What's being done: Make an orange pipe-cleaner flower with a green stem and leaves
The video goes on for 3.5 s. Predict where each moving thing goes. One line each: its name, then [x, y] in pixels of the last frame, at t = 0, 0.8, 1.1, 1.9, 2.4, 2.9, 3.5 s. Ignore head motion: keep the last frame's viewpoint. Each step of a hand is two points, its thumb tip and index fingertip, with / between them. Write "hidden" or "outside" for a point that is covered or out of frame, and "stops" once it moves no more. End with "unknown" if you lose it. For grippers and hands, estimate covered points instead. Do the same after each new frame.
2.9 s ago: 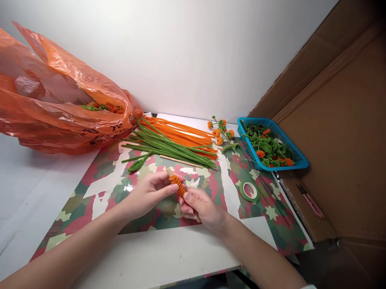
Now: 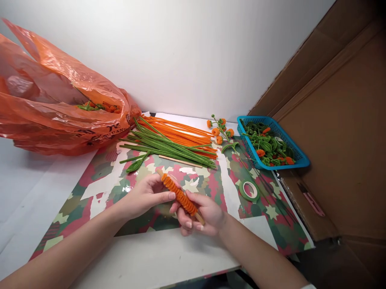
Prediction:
wooden stick wrapped with orange pipe cleaner: [180, 195] [177, 187] stops
left hand: [177, 194]/[179, 194] [180, 187]/[176, 190] [181, 186]/[177, 189] [179, 192]/[181, 195] [181, 192]/[178, 198] [180, 195]/[182, 199] [182, 192]/[180, 200]
right hand: [182, 190]/[175, 214] [183, 195]/[182, 207] [184, 196]/[183, 207] [183, 191]/[180, 207] [181, 192]/[180, 208] [185, 190]/[182, 208] [185, 189]/[180, 205]

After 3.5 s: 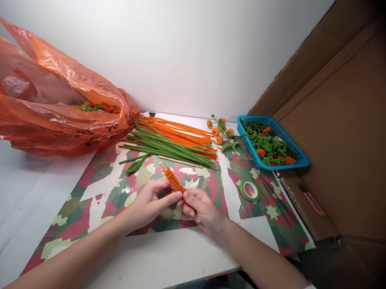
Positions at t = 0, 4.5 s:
wooden stick wrapped with orange pipe cleaner: [177, 186] [187, 176]
right hand: [185, 190]/[180, 206] [192, 182]/[189, 192]

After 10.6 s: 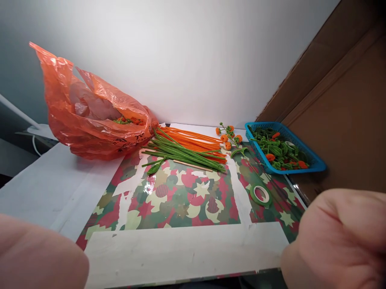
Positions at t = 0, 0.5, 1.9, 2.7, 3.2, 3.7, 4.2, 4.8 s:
wooden stick wrapped with orange pipe cleaner: hidden [202, 170] [186, 178] [185, 177] [188, 179] [186, 177] [188, 177] [184, 181]

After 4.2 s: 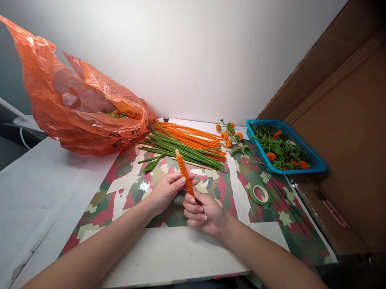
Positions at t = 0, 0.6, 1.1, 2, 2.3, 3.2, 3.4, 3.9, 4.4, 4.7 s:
wooden stick wrapped with orange pipe cleaner: [186, 176] [182, 179] [185, 176] [177, 180] [179, 182] [181, 175] [180, 177] stops
left hand: [187, 178]/[191, 179] [188, 183]/[185, 184] [177, 169]/[183, 165] [167, 157]/[170, 161] [174, 162]/[175, 166] [174, 164]/[179, 156] [176, 167]/[178, 160] [178, 166]/[178, 167] [178, 166]/[176, 169] [179, 166]/[174, 171]
right hand: [188, 187]/[194, 203] [187, 189]/[198, 207] [191, 182]/[195, 201] [187, 191]/[187, 204] [186, 192]/[186, 204] [189, 192]/[193, 198] [188, 194]/[191, 200] [187, 193]/[187, 200] stops

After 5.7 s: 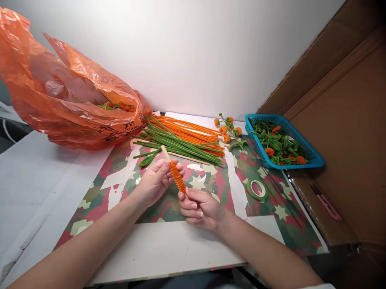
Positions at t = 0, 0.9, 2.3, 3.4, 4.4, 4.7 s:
wooden stick wrapped with orange pipe cleaner: [177, 176] [190, 208] [188, 182] [190, 181] [189, 173] [190, 173]
left hand: [173, 161]/[176, 163] [192, 209]/[196, 206] [180, 183]/[187, 184] [176, 196]/[195, 185] [168, 177]/[180, 171] [169, 177]/[179, 174]
right hand: [182, 190]/[182, 199] [199, 206]/[192, 217] [196, 181]/[192, 184] [193, 184]/[188, 184] [203, 166]/[201, 171] [205, 165]/[203, 170]

